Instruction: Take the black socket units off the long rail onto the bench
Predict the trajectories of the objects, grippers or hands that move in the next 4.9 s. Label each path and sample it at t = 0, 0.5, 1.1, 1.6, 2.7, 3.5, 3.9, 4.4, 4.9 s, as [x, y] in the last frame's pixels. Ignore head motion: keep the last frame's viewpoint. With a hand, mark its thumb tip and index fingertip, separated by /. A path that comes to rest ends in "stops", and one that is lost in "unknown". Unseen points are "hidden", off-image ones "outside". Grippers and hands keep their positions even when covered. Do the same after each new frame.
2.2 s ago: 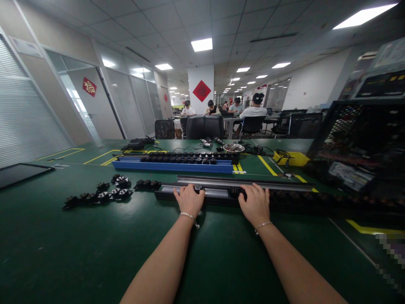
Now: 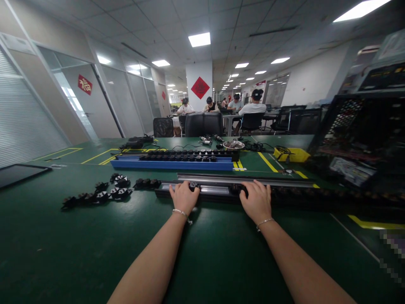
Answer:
black socket unit: [193, 187] [191, 186] [188, 186] [185, 186] [178, 185] [175, 185] [174, 185] [172, 185] [169, 185]
left hand: [196, 188]/[192, 186] [193, 188]/[189, 187] [190, 188]/[186, 186] [188, 187]/[185, 186] [182, 186]/[178, 185] [179, 186]/[175, 184] [178, 186]/[174, 184] [174, 186]/[170, 183] [172, 186]/[167, 183]

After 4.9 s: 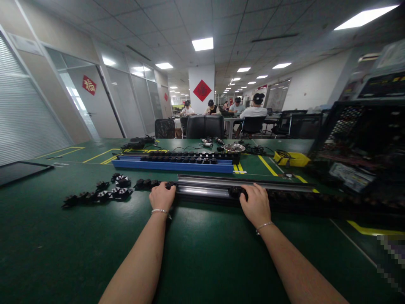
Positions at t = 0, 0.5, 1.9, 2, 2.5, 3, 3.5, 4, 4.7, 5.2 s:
black socket unit: [170, 186] [168, 185] [166, 185] [166, 185] [164, 185] [163, 185] [162, 185] [161, 185] [156, 185] [153, 185]
left hand: [172, 186]/[168, 184] [171, 187]/[167, 185] [169, 186]/[166, 184] [168, 186]/[166, 184] [167, 186]/[164, 182] [165, 186]/[162, 182] [164, 186]/[162, 182] [163, 186]/[162, 182] [159, 186]/[157, 182] [157, 186]/[154, 182]

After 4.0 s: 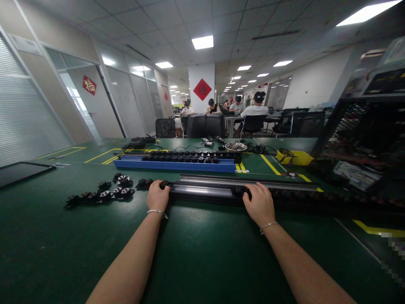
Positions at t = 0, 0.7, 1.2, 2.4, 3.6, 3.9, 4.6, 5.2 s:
black socket unit: [163, 185] [158, 185] [156, 185] [137, 192] stops
left hand: [166, 186]/[164, 182] [162, 186]/[159, 182] [159, 186]/[157, 182] [140, 193]/[134, 190] [226, 197]/[226, 185] [241, 196]/[235, 189] [240, 194]/[234, 187] [235, 194]/[230, 187]

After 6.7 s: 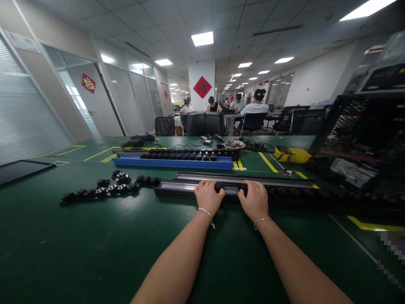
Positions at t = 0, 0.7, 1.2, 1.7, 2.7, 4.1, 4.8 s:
black socket unit: [218, 187] [213, 186] [211, 186] [208, 186] [202, 186] [189, 185] [188, 184]
left hand: [222, 189]/[218, 184] [216, 189]/[213, 184] [214, 189]/[211, 184] [211, 188]/[208, 183] [204, 187]/[202, 183] [190, 186]/[190, 182] [191, 186]/[188, 182]

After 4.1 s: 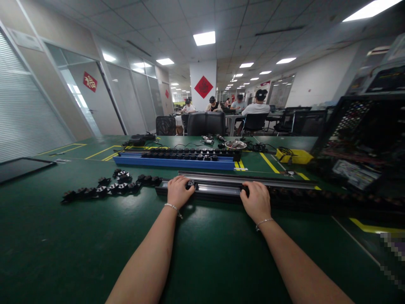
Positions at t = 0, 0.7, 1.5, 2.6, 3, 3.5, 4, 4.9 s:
black socket unit: [190, 185] [189, 184] [186, 183] [177, 182] [176, 182] [173, 182] [171, 182] [168, 182]
left hand: [191, 186]/[191, 181] [192, 185]/[189, 182] [189, 184]/[185, 182] [181, 183]/[177, 180] [179, 182]/[175, 180] [176, 182]/[171, 179] [173, 182]/[169, 179] [170, 182]/[168, 179]

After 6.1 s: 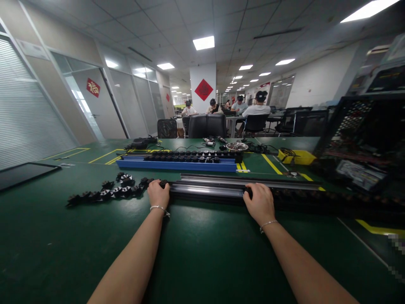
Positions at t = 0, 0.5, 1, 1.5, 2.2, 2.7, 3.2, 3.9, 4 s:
black socket unit: [163, 185] [160, 184] [155, 184] [142, 188] [135, 189] stops
left hand: [166, 184]/[164, 181] [164, 184]/[161, 182] [158, 183]/[154, 182] [149, 188]/[146, 188] [144, 188]/[139, 187] [159, 180]/[155, 172] [194, 191]/[195, 181] [199, 199]/[200, 189] [202, 200]/[203, 190]

